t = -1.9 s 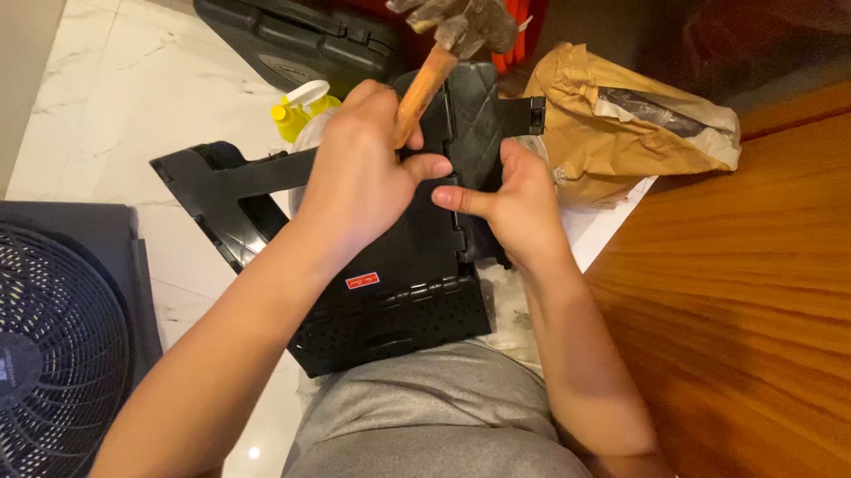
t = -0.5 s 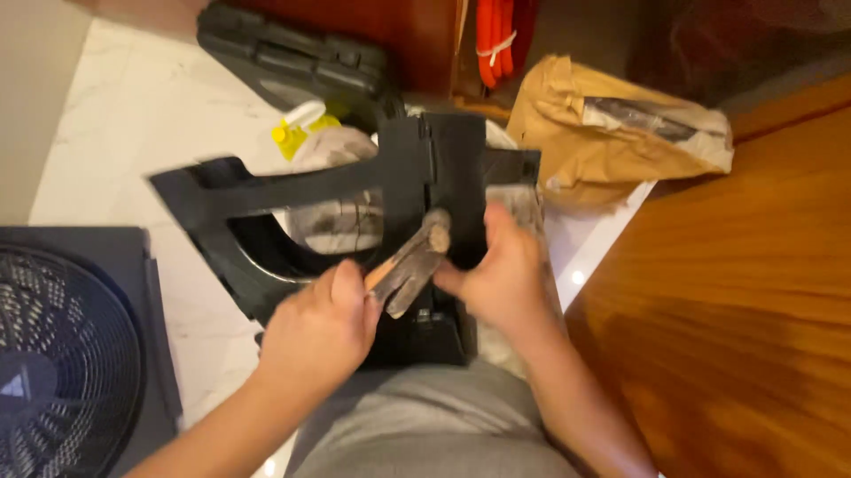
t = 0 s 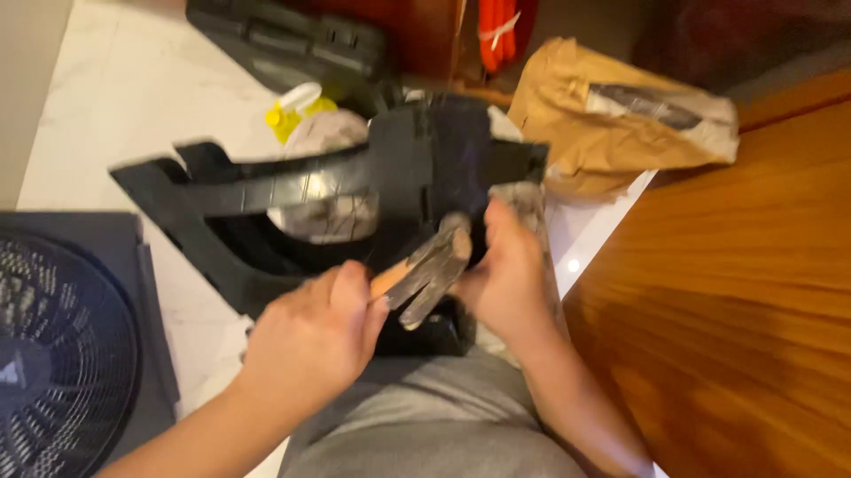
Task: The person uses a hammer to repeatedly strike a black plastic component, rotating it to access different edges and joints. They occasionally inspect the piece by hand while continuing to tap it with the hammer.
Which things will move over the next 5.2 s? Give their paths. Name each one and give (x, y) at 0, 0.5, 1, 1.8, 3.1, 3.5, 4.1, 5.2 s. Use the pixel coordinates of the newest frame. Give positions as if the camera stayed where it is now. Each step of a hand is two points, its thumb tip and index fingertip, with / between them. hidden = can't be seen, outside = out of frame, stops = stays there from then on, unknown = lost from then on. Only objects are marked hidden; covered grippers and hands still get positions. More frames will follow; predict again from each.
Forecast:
claw hammer with wooden handle: (410, 272) (380, 295) (342, 324) (349, 169) (400, 154) (318, 195) (385, 281) (429, 297)
black plastic folding step stool: (379, 226) (393, 228) (395, 227) (389, 216) (335, 246) (403, 253) (370, 233) (372, 221)
left hand: (373, 310)/(351, 298) (347, 326)/(324, 299) (349, 352)/(334, 313) (421, 234)/(370, 227) (453, 212)/(402, 208) (362, 224)/(324, 217) (392, 303)/(367, 301) (419, 308)/(398, 303)
right hand: (420, 259)/(457, 213) (438, 259)/(468, 215) (425, 251)/(472, 208) (396, 251)/(456, 199) (438, 162)/(496, 114) (470, 168)/(489, 141) (493, 252)/(498, 232) (492, 253)/(491, 237)

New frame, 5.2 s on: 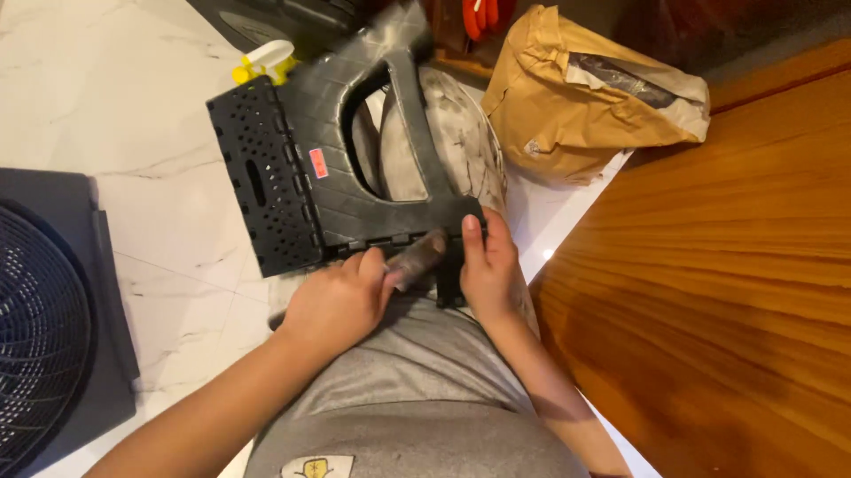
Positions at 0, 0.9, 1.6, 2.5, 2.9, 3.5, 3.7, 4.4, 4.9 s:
claw hammer with wooden handle: (406, 267) (376, 295) (383, 254) (346, 344) (357, 301) (337, 260) (350, 245) (320, 285) (335, 250)
black plastic folding step stool: (348, 186) (347, 174) (339, 168) (352, 177) (349, 176) (341, 168) (345, 169) (349, 173) (348, 167)
left hand: (395, 278)/(373, 272) (353, 316)/(353, 294) (373, 280)/(356, 256) (351, 310)/(338, 313) (358, 311)/(354, 283) (328, 300)/(317, 273) (357, 262)/(334, 259) (313, 308)/(313, 293) (334, 286)/(323, 284)
right hand: (471, 224)/(469, 209) (494, 215)/(483, 204) (496, 200)/(485, 213) (445, 231)/(449, 217) (445, 226)/(445, 215) (429, 227)/(439, 214) (430, 222)/(438, 206) (433, 224)/(445, 200) (429, 251)/(426, 228)

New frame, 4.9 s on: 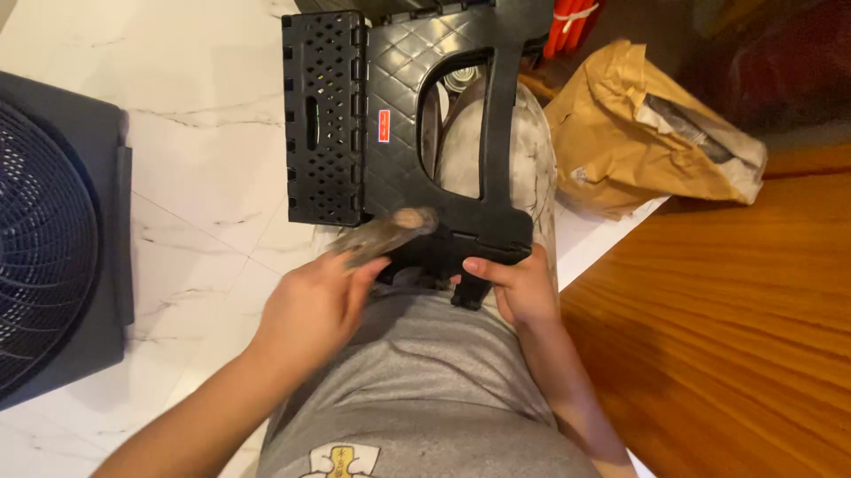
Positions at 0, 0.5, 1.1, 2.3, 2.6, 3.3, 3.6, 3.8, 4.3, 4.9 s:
claw hammer with wooden handle: (376, 239) (352, 288) (286, 268) (355, 319) (453, 115) hidden hidden hidden hidden hidden
black plastic folding step stool: (406, 159) (399, 157) (407, 146) (407, 162) (442, 193) (434, 197) (425, 194) (441, 132) (487, 99) (493, 95)
left hand: (369, 275)/(357, 270) (358, 286)/(355, 283) (361, 273)/(351, 251) (386, 278)/(352, 288) (432, 165)/(407, 148) (627, 51)/(629, 30) (669, 99)/(679, 61) (503, 235)/(502, 178) (515, 147)/(480, 119) (511, 128)/(463, 109)
right hand: (467, 260)/(468, 236) (463, 263)/(466, 232) (478, 250)/(481, 224) (497, 261)/(501, 229) (508, 254)/(522, 221) (525, 252)/(537, 235) (532, 254)/(549, 237) (557, 239)/(590, 215) (473, 170)/(557, 140) (489, 142)/(544, 138)

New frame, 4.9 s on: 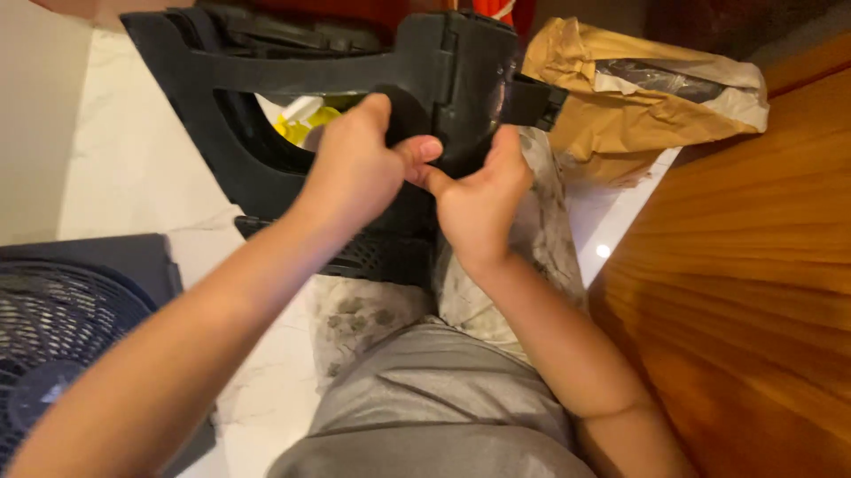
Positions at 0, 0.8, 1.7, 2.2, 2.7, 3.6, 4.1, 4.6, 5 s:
black plastic folding step stool: (399, 119) (414, 154) (401, 153) (420, 241) (357, 265) (380, 289) (379, 275) (398, 257) (408, 250)
left hand: (433, 139)/(379, 142) (437, 205)/(432, 178) (424, 185)/(429, 144) (344, 251)/(387, 186) (303, 258)/(329, 212) (311, 282)/(344, 215) (316, 275)/(346, 216) (321, 265)/(348, 210) (361, 259)/(374, 213)
right hand: (417, 161)/(460, 136) (496, 168)/(499, 216) (454, 151)/(490, 196) (662, 242)/(508, 150) (326, 205)/(347, 151) (378, 247)/(422, 183) (389, 204)/(387, 176) (395, 323)/(411, 252) (460, 325)/(454, 290)

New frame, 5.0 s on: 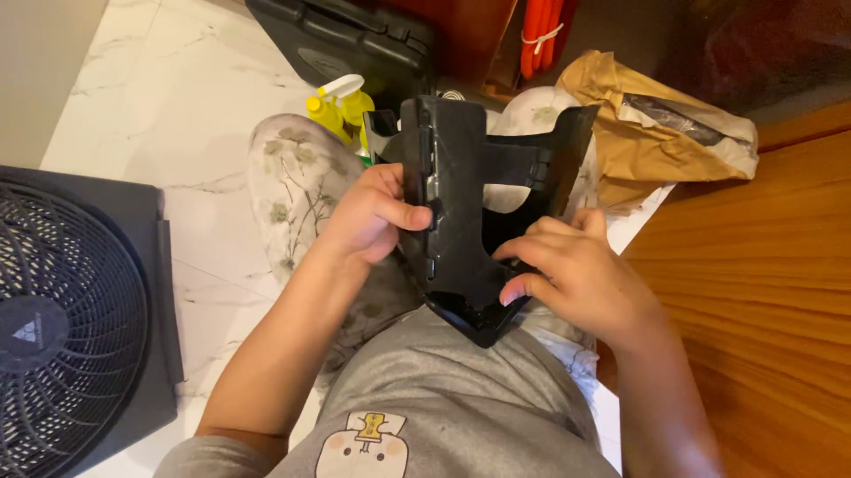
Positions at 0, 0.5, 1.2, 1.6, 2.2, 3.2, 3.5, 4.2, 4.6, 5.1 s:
black plastic folding step stool: (472, 219) (478, 221) (482, 218) (486, 222) (491, 206) (491, 217) (500, 210) (498, 209) (496, 213) (510, 196)
left hand: (429, 218)/(442, 182) (450, 232)/(457, 195) (424, 242)/(448, 206) (425, 235)/(446, 202) (434, 244)/(448, 205) (444, 262)/(459, 225) (454, 266)/(461, 215) (457, 261)/(444, 238) (449, 257)/(425, 246) (456, 225)/(443, 215)
right hand: (509, 294)/(505, 263) (503, 284)/(514, 259) (508, 278)/(508, 260) (527, 210)/(531, 172) (459, 268)/(495, 224) (478, 266)/(483, 214) (479, 227)/(503, 241) (477, 258)/(509, 242) (449, 271)/(513, 244) (478, 240)/(525, 219)

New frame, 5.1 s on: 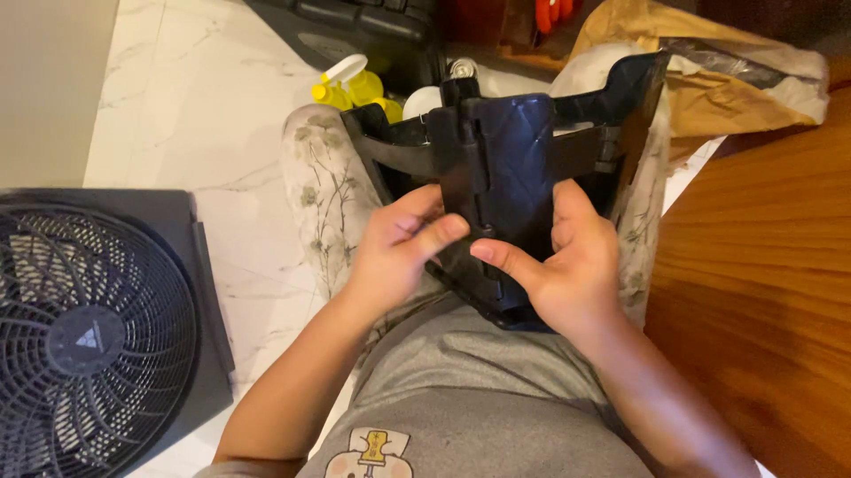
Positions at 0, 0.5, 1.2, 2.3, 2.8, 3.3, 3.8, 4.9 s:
claw hammer with wooden handle: hidden hidden hidden hidden (282, 224) (274, 252) (345, 282) (352, 262)
black plastic folding step stool: (512, 193) (507, 206) (500, 206) (498, 222) (499, 227) (497, 228) (479, 226) (484, 219)
left hand: (455, 229)/(440, 218) (477, 230)/(491, 161) (472, 219)/(471, 174) unknown
right hand: (478, 248)/(530, 218) (473, 279)/(505, 221) (456, 248)/(523, 146) (486, 189)/(531, 154) (453, 198)/(487, 165) (447, 188)/(484, 158) (444, 142)/(488, 171) (438, 214)/(489, 148)

